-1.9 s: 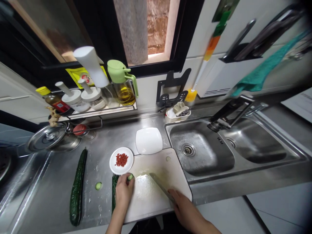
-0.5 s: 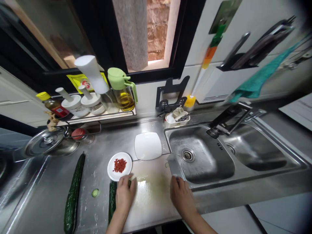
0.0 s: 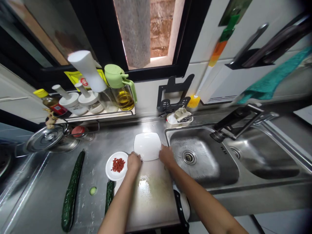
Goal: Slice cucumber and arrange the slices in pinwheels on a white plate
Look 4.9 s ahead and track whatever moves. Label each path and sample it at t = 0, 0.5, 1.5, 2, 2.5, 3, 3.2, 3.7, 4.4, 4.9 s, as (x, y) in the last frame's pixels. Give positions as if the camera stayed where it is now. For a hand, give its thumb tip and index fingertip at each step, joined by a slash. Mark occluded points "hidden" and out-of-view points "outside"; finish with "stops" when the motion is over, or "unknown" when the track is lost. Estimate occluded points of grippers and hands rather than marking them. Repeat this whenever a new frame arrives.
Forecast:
white square plate: (148, 146) (148, 150) (151, 179) stops
thin cucumber slice: hidden hidden hidden hidden (126, 184) (146, 186) (147, 187) (151, 180) (151, 167) (148, 162)
left hand: (140, 155)/(137, 155) (140, 161)/(138, 160) (141, 193)/(140, 188) (123, 187)/(123, 182) (124, 185)/(126, 185) (147, 187)/(144, 188) (148, 184)/(147, 186) (152, 180)/(150, 176) (149, 164)/(151, 164) (148, 161)/(149, 159)
right hand: (163, 151)/(162, 149) (165, 152)/(165, 150) (167, 186)/(169, 178) (168, 186)/(170, 175) (168, 186)/(169, 175) (153, 186)/(149, 183) (153, 185)/(151, 187) (155, 183)/(154, 185) (156, 170)/(155, 170) (155, 167)/(153, 167)

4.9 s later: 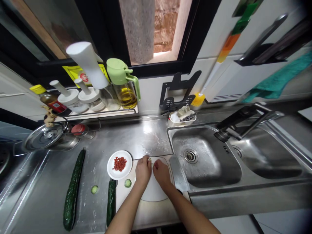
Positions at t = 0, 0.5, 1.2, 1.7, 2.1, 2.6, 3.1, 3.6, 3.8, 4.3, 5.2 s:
thin cucumber slice: hidden hidden hidden hidden (128, 182) (132, 180) (150, 179) (152, 177) (152, 174) (152, 165) (152, 163)
left hand: (151, 161)/(151, 158) (149, 168)/(153, 162) (149, 169)/(153, 161) (128, 184)/(127, 179) (126, 185)/(127, 182) (132, 183)/(131, 184) (150, 178)/(149, 180) (152, 178)/(153, 175) (152, 175)/(151, 172) (149, 167)/(150, 166) (150, 166)/(152, 164)
right hand: (157, 166)/(156, 167) (159, 174)/(153, 168) (160, 175)/(154, 168) (164, 181)/(158, 175) (164, 187)/(158, 181) (162, 186)/(156, 182) (154, 179)/(152, 179) (157, 178)/(154, 178) (158, 175)/(156, 176) (158, 163)/(156, 164) (156, 160)/(156, 162)

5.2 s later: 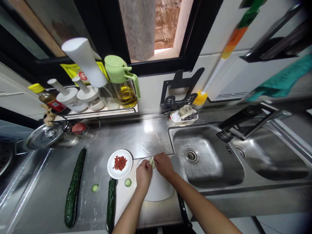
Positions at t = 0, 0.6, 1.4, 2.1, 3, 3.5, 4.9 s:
thin cucumber slice: hidden hidden hidden (133, 182) (151, 188) (159, 181) (166, 174)
left hand: (150, 166)/(152, 163) (149, 166)/(152, 167) (126, 185)/(128, 180) (132, 184)/(131, 185) (152, 181)/(154, 188) (159, 183)/(156, 181) (163, 177)/(165, 177)
right hand: (157, 160)/(156, 162) (157, 162)/(156, 163) (161, 184)/(158, 187) (159, 188)/(156, 191) (156, 189)/(154, 188) (164, 183)/(163, 184) (172, 176)/(170, 174)

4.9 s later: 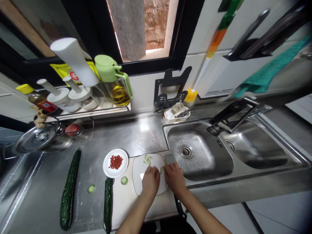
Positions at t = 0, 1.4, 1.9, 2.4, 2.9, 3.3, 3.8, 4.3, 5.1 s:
thin cucumber slice: hidden hidden (125, 179) (132, 182) (150, 183) (154, 183) (160, 174) (161, 171) (161, 171)
left hand: (158, 173)/(160, 173) (126, 182)/(126, 178) (123, 183)/(124, 179) (133, 182)/(133, 182) (150, 181)/(150, 183) (156, 180)/(154, 178) (159, 173)/(159, 173) (158, 169)/(161, 169) (159, 169)/(162, 169)
right hand: (167, 170)/(165, 169) (163, 181)/(161, 174) (159, 185)/(157, 179) (154, 186)/(151, 185) (155, 182)/(153, 184) (160, 184)/(158, 185) (167, 179)/(163, 179) (167, 174)/(164, 174) (166, 174)/(164, 174)

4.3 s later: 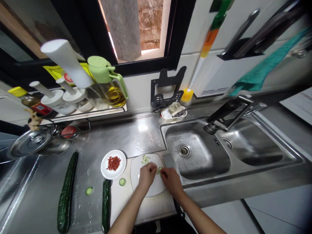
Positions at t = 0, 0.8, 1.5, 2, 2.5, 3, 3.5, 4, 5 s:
thin cucumber slice: hidden hidden hidden hidden hidden (122, 182) (141, 187) (144, 189) (149, 188)
left hand: (156, 169)/(159, 168) (156, 169)/(160, 169) (153, 169)/(156, 170) (121, 184)/(122, 179) (120, 185)/(122, 180) (122, 183)/(124, 182) (143, 186)/(143, 185) (146, 187)/(147, 182) (148, 191)/(151, 193)
right hand: (165, 173)/(162, 174) (163, 174)/(162, 174) (166, 176)/(163, 176) (161, 185)/(158, 186) (159, 189)/(156, 190) (156, 189)/(153, 191) (146, 184)/(145, 186) (148, 187)/(148, 189) (155, 185)/(154, 186)

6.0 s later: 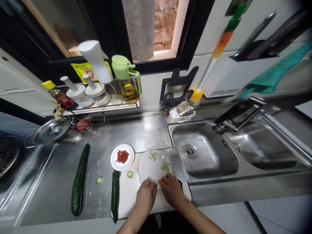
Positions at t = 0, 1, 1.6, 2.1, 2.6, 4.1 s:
thin cucumber slice: hidden hidden hidden hidden (137, 175) (156, 181)
left hand: (156, 186)/(159, 190) (156, 179)/(161, 181) (148, 177)/(151, 176) (130, 176)/(131, 173) (137, 177)/(136, 176) (154, 183)/(156, 181)
right hand: (164, 186)/(160, 184) (162, 190)/(159, 190) (163, 188)/(161, 191) (163, 189)/(161, 191) (161, 184)/(158, 186) (161, 179)/(160, 183)

